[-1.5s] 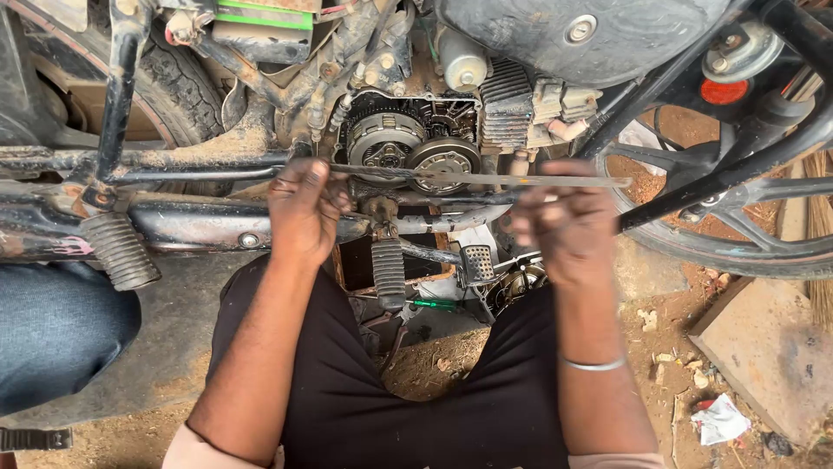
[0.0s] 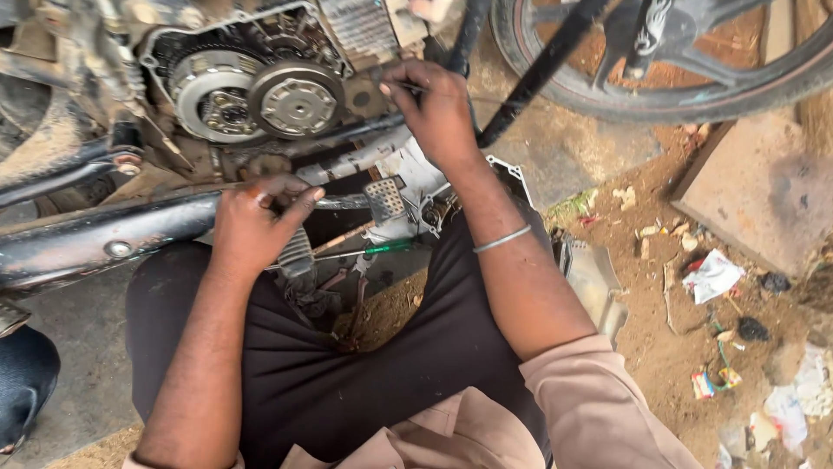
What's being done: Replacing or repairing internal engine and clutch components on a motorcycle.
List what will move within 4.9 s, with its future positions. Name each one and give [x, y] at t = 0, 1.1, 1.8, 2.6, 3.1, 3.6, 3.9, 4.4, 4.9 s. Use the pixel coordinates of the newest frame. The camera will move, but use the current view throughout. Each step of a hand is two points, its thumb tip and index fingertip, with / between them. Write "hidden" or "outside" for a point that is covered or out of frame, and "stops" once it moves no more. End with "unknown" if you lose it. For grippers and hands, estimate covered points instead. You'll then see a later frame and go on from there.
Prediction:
long thin metal hacksaw blade: [456, 95] [412, 43] [352, 33] [358, 29] [376, 26] [380, 19] [404, 25] [422, 37] [396, 37]
left hand: [318, 196]/[304, 192] [357, 205]/[343, 200] [355, 204]/[342, 200] [361, 206]/[348, 200] stops
right hand: [386, 88]/[391, 78] [344, 46]/[351, 37] [328, 60]/[329, 53] [338, 51]/[343, 41] [343, 52]/[356, 49] [347, 59]/[363, 61] [352, 57]/[360, 55] [351, 51]/[354, 46] [344, 44]/[345, 37]

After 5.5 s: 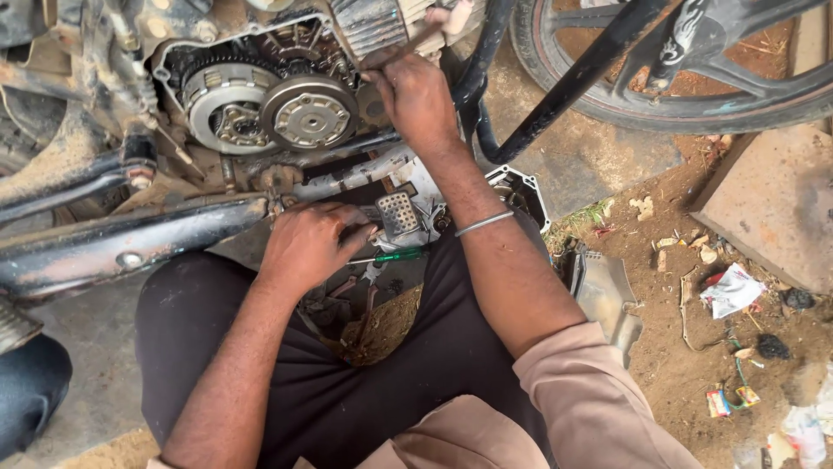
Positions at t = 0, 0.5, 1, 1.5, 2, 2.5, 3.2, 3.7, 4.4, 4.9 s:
long thin metal hacksaw blade: [407, 46] [406, 52] [416, 78] [427, 83] [428, 58] [417, 74] [407, 72] [408, 77] [420, 79] [426, 82]
right hand: [372, 75]/[383, 77] [368, 75]/[378, 82] [367, 79]/[363, 69] [366, 76]/[367, 71] [369, 80]/[370, 77] [365, 80]/[367, 73] [366, 81]/[367, 75] [367, 81]/[369, 75] [368, 82]/[369, 79] [371, 86]/[376, 79]

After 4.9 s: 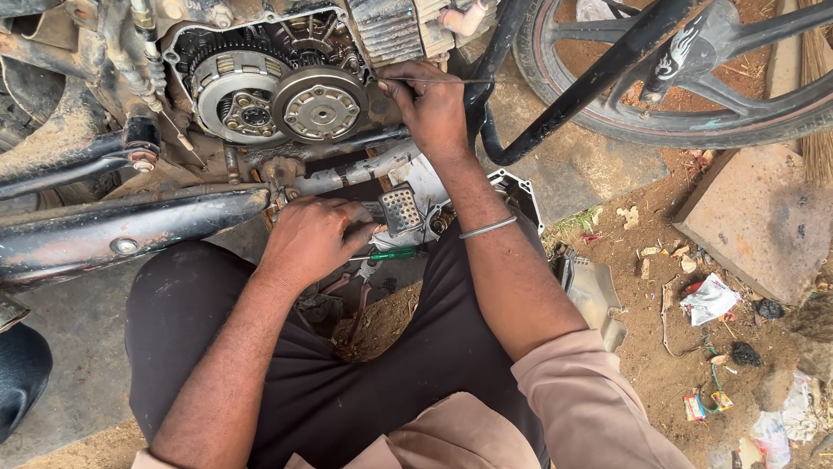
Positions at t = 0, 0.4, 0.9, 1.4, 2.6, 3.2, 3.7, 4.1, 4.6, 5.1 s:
long thin metal hacksaw blade: [437, 81] [445, 74] [448, 79] [461, 76] [457, 72] [463, 83] [469, 83] [489, 91] [482, 85] [466, 87]
left hand: [375, 231]/[356, 216] [375, 230]/[360, 216] [376, 229]/[362, 215] [382, 229]/[366, 217] [386, 228]/[372, 219] stops
right hand: [382, 82]/[387, 75] [386, 79]/[387, 74] [393, 80]/[394, 74] [399, 77]/[400, 76] [399, 78]/[401, 80] [398, 76]/[401, 72] [400, 77]/[402, 75] [398, 78]/[399, 73] stops

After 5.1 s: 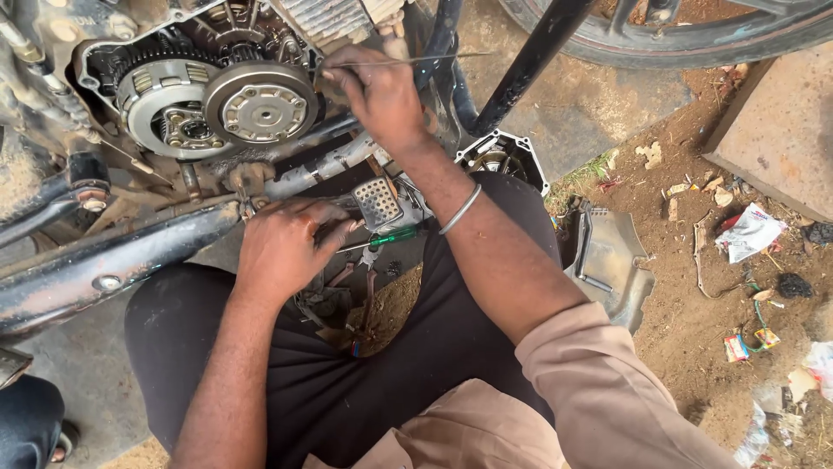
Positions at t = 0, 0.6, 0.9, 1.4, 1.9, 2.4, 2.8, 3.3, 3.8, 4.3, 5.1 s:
long thin metal hacksaw blade: [410, 60] [419, 44] [397, 66] [426, 57] [394, 74] [442, 64] [413, 69] [391, 56] [378, 88] [406, 66] [415, 61]
right hand: [331, 68]/[330, 66] [325, 65]/[330, 63] [323, 68]/[325, 64] [332, 70]/[335, 72] [332, 76]/[333, 75] [346, 66]/[347, 64] [335, 75]/[335, 78] [331, 83]/[332, 78] stops

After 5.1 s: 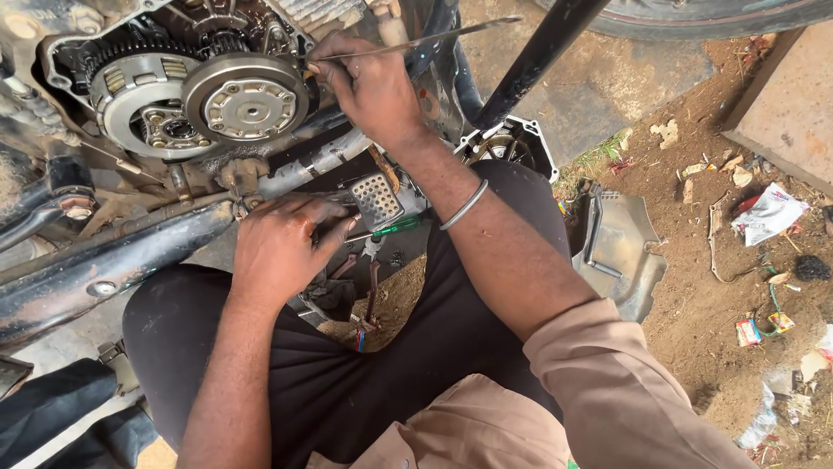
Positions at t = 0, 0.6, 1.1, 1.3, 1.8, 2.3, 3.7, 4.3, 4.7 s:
long thin metal hacksaw blade: [414, 43] [413, 35] [413, 57] [416, 57] [404, 62] [397, 63] [420, 19] [405, 16] [416, 24]
right hand: [316, 64]/[321, 64] [325, 62]/[322, 58] [317, 68]/[320, 64] [318, 66]/[318, 62] [314, 66]/[317, 62] [312, 68]/[316, 65] [316, 40]/[322, 36] [319, 40]/[332, 51] [317, 44]/[319, 41]

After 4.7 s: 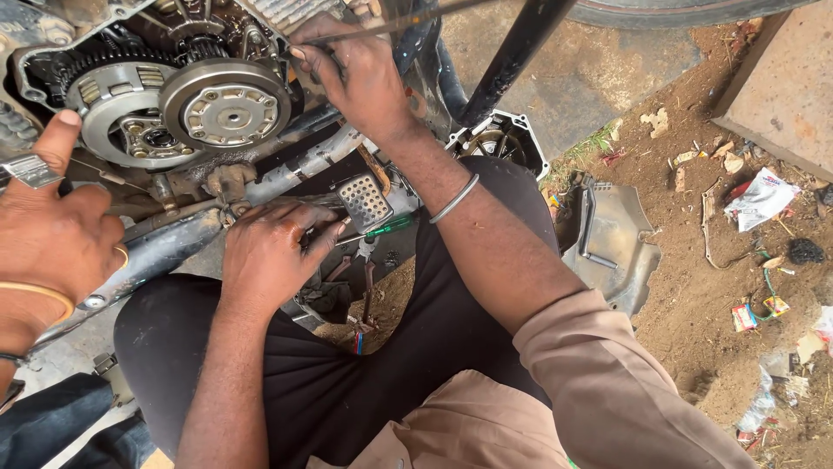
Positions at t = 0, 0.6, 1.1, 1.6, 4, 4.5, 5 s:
long thin metal hacksaw blade: [397, 23] [433, 25] [401, 19] [427, 24] hidden hidden hidden
left hand: [340, 226]/[323, 217] [339, 227]/[323, 219] [340, 225]/[325, 214] [342, 226]/[324, 216] [280, 208]/[258, 196] [280, 206]/[259, 194] [287, 201]/[265, 191]

